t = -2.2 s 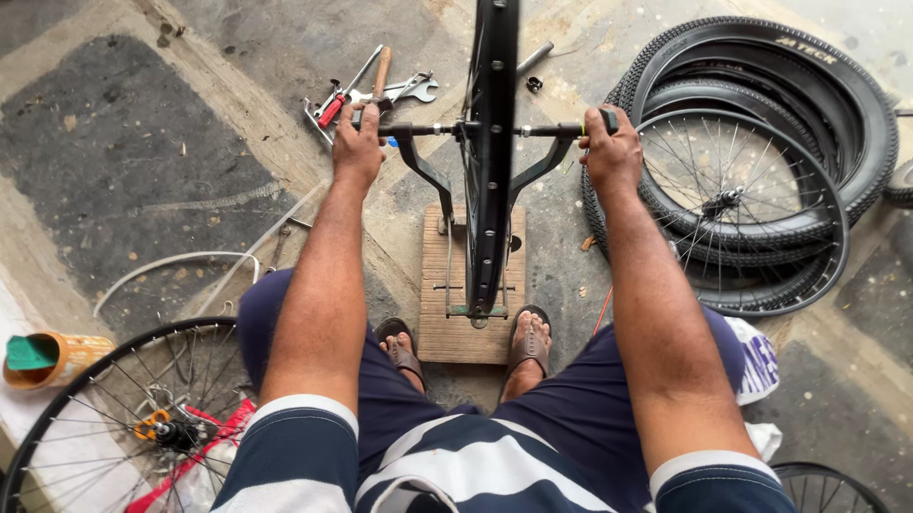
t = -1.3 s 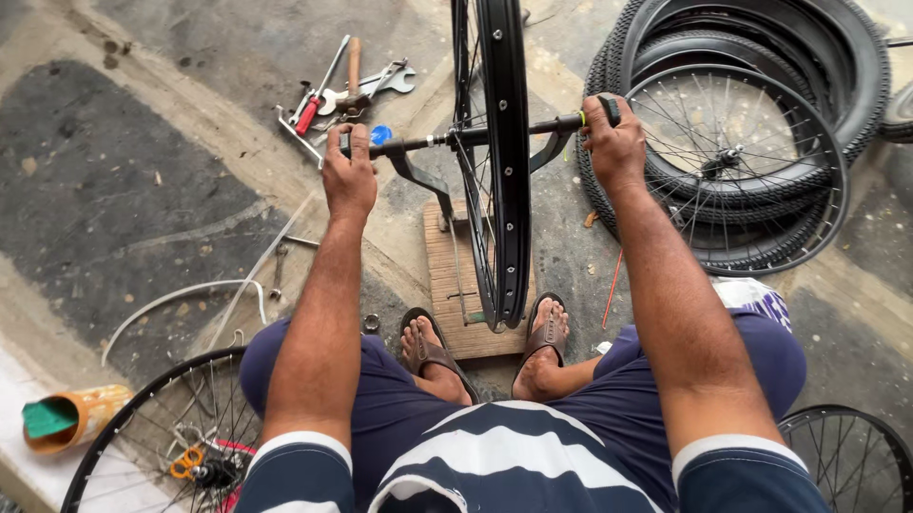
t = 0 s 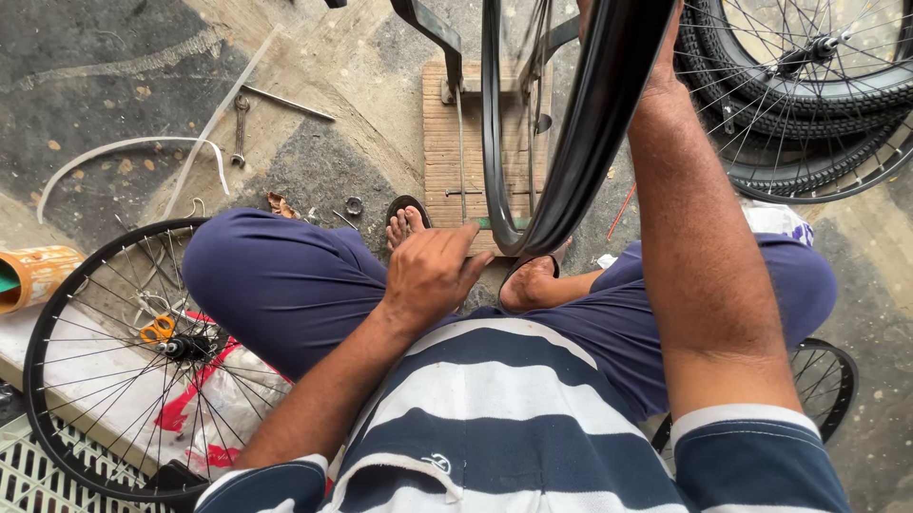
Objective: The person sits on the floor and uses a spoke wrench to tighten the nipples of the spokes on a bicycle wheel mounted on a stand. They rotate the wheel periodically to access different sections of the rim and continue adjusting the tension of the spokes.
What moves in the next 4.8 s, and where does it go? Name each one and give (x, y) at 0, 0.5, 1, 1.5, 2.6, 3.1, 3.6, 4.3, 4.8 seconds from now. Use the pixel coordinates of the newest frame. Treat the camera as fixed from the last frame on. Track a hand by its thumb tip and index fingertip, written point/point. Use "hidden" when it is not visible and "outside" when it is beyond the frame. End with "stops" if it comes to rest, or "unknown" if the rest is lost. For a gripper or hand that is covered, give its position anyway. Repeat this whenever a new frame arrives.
black spoked bicycle wheel: (559, 100) (551, 42) outside outside outside outside (565, 119) (620, 92) (666, 73)
small round metal spoke wrench: (354, 207) (354, 207) (354, 207) (354, 207) (354, 207) (354, 207) (354, 207) (354, 207) (391, 159)
left hand: (492, 257)/(474, 226) (502, 245)/(495, 220) (481, 241)/(491, 216) (521, 277)/(493, 217) (489, 281)/(473, 254) (529, 271)/(507, 228) (535, 275)/(518, 248) (412, 109)/(419, 124) (386, 211)/(367, 201)
right hand: (587, 3)/(598, 6) (552, 184)/(548, 173) (555, 190)/(550, 179) (565, 189)/(558, 189) (543, 213)/(541, 211) (538, 212)/(540, 189) (548, 214)/(544, 197) (580, 171)/(569, 197) (573, 186)/(584, 191)

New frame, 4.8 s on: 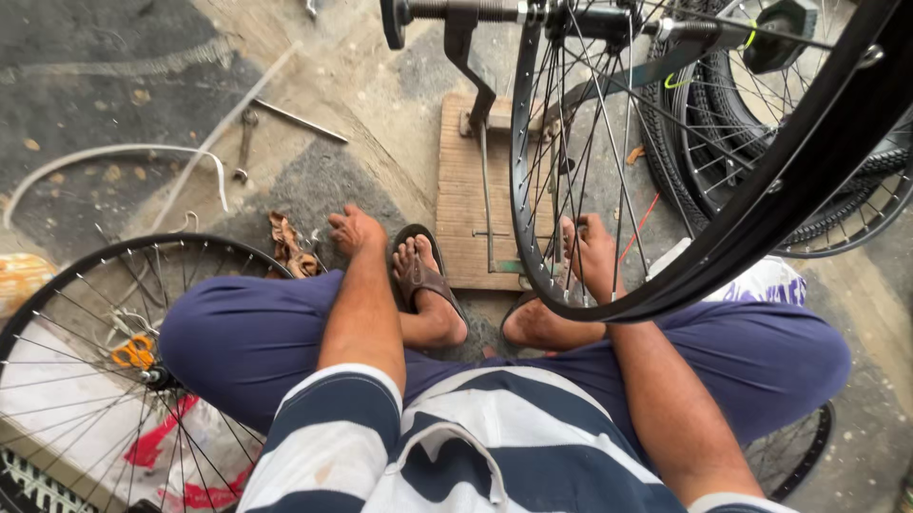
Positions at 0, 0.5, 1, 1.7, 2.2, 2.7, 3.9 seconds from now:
black spoked bicycle wheel: (671, 135) (675, 143) (675, 143) (658, 111) (640, 116) (632, 125) (626, 130)
small round metal spoke wrench: (394, 197) (449, 144) (608, 361) (550, 221) (547, 219) (546, 221) (520, 243)
left hand: (368, 222)/(348, 210) (456, 152)/(439, 127) (564, 394)/(567, 336) (552, 169)/(530, 144) (544, 174)/(541, 173) (544, 174)/(542, 172) (537, 246)/(544, 232)
right hand: (565, 223)/(573, 228) (656, 247)/(679, 238) (631, 354)/(634, 330) (555, 219)/(555, 197) (554, 217)/(553, 198) (551, 218)/(556, 202) (538, 280)/(548, 264)

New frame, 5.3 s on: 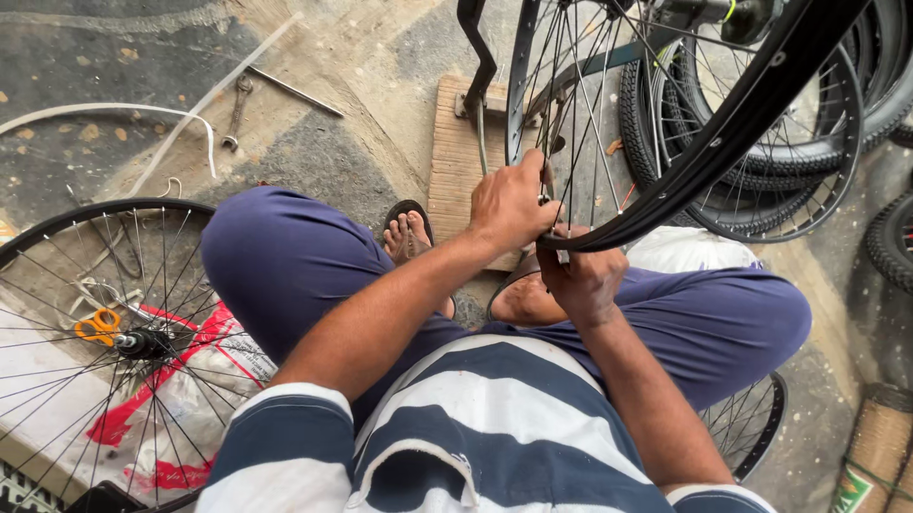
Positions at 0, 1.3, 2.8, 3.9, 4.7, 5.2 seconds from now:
black spoked bicycle wheel: (649, 100) (638, 110) (642, 107) (646, 101) (646, 98) (636, 81)
small round metal spoke wrench: (545, 201) (539, 210) (540, 206) (542, 212) (525, 207) (529, 224)
left hand: (561, 206)/(538, 177) (533, 210)/(558, 196) (551, 213)/(535, 187) (545, 216)/(557, 203) (527, 223)/(527, 201) (550, 239)/(551, 217)
right hand: (542, 240)/(556, 233) (574, 246)/(589, 238) (548, 250)/(549, 237) (543, 248)/(555, 238) (552, 254)/(565, 244) (556, 270)/(560, 252)

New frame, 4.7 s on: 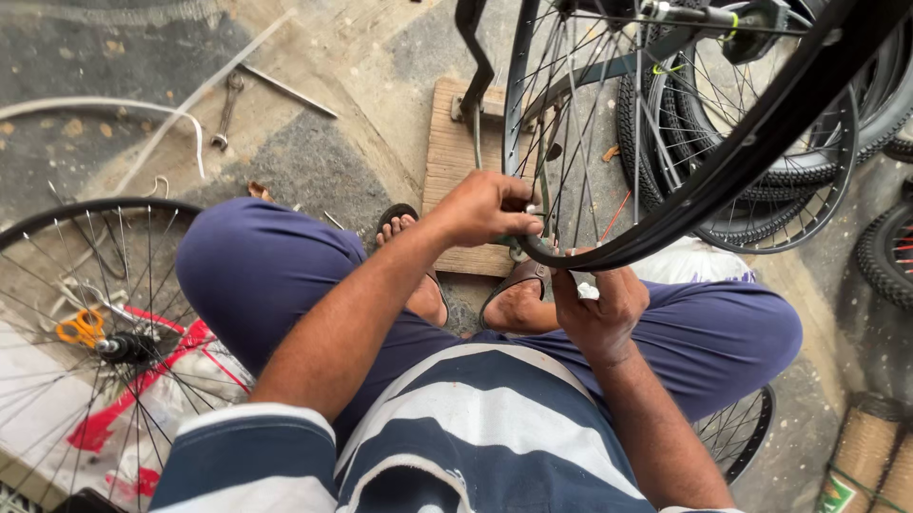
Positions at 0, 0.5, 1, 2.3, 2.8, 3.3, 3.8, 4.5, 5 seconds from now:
black spoked bicycle wheel: (663, 107) (654, 89) (614, 101) (624, 148) (641, 138) (639, 126) (659, 89) (641, 110) (649, 125)
small round metal spoke wrench: (532, 211) (537, 230) (519, 222) (566, 197) (548, 210) (539, 208) (539, 213) (546, 225) (543, 230)
left hand: (534, 227)/(534, 205) (557, 246)/(559, 223) (521, 230)/(516, 201) (543, 288)/(537, 260) (520, 187)/(521, 171) (544, 179)/(545, 173) (542, 228)/(541, 211) (541, 229)/(560, 221) (538, 238)/(558, 221)
right hand: (559, 261)/(574, 253) (563, 278)/(568, 261) (529, 230)/(518, 202) (561, 206)/(569, 184) (552, 224)/(554, 195) (536, 223)/(544, 194) (546, 263)/(554, 243) stops

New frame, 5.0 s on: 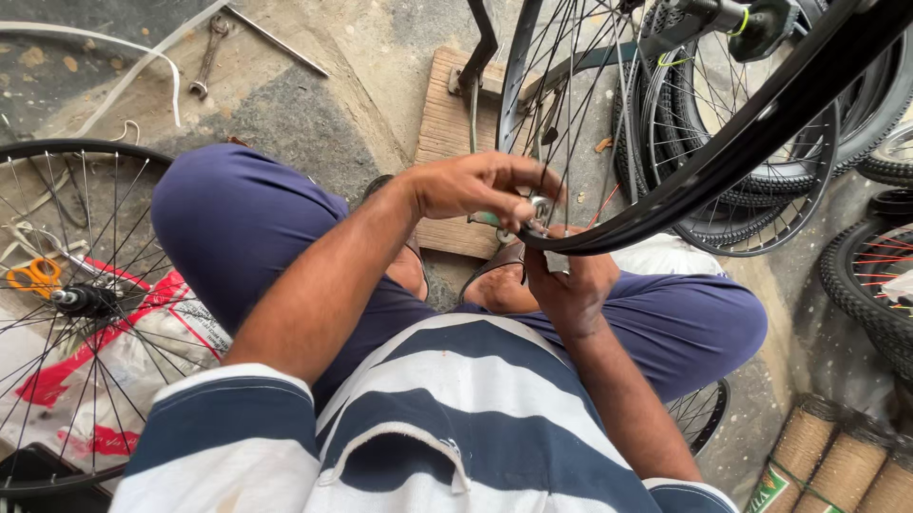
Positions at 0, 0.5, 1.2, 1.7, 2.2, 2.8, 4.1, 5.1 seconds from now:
black spoked bicycle wheel: (663, 107) (668, 72) (659, 98) (667, 104) (660, 97) (667, 102) (663, 96) (674, 97)
small round metal spoke wrench: (538, 209) (536, 198) (515, 173) (524, 185) (535, 200) (543, 206) (539, 205) (526, 142)
left hand: (532, 217)/(553, 202) (546, 210)/(544, 188) (529, 186)/(528, 166) (549, 199)/(530, 185) (543, 212)/(547, 198) (541, 218)/(558, 206) (535, 221)/(555, 206) (534, 166)/(544, 148)
right hand: (533, 238)/(546, 230) (530, 234)/(543, 227) (543, 242)/(558, 234) (539, 241)/(551, 234) (543, 243)/(551, 235) (538, 239)/(551, 235) (568, 241)/(581, 232) (551, 247)/(560, 241)

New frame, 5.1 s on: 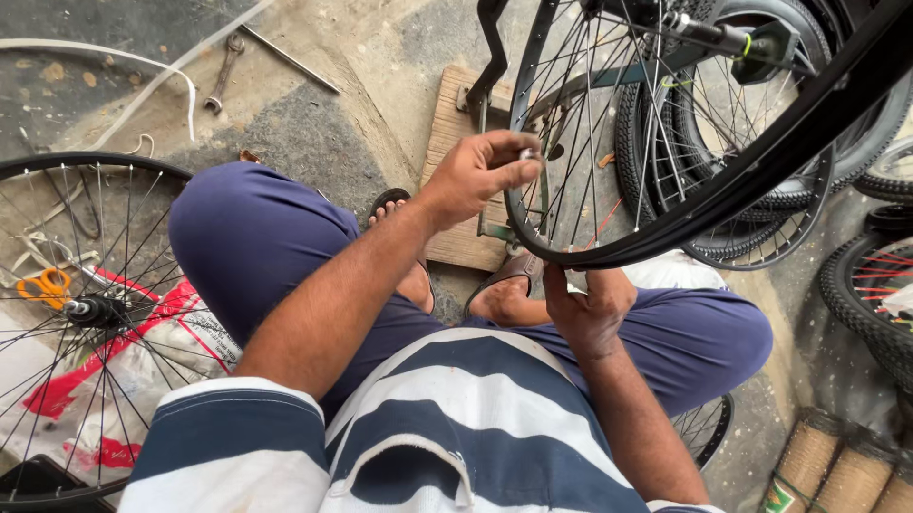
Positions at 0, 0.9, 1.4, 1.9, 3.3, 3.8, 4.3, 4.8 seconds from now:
black spoked bicycle wheel: (671, 114) (659, 118) (633, 117) (591, 109) (581, 165) (578, 164) (593, 163) (655, 137)
small round metal spoke wrench: (528, 157) (536, 220) (532, 219) (513, 212) (556, 200) (533, 243) (556, 214) (535, 207)
left hand: (536, 180)/(545, 163) (530, 224)/(551, 212) (558, 232)/(552, 205) (517, 230)/(519, 200) (511, 265)/(516, 235) (519, 268)/(523, 239) (541, 252)/(533, 224) (544, 181)/(537, 152)
right hand: (554, 260)/(562, 253) (555, 258)/(567, 250) (553, 265)/(560, 249) (534, 227)/(530, 206) (554, 202)/(553, 189) (530, 213)/(518, 231) (546, 206)/(549, 197) (543, 211)/(535, 196)

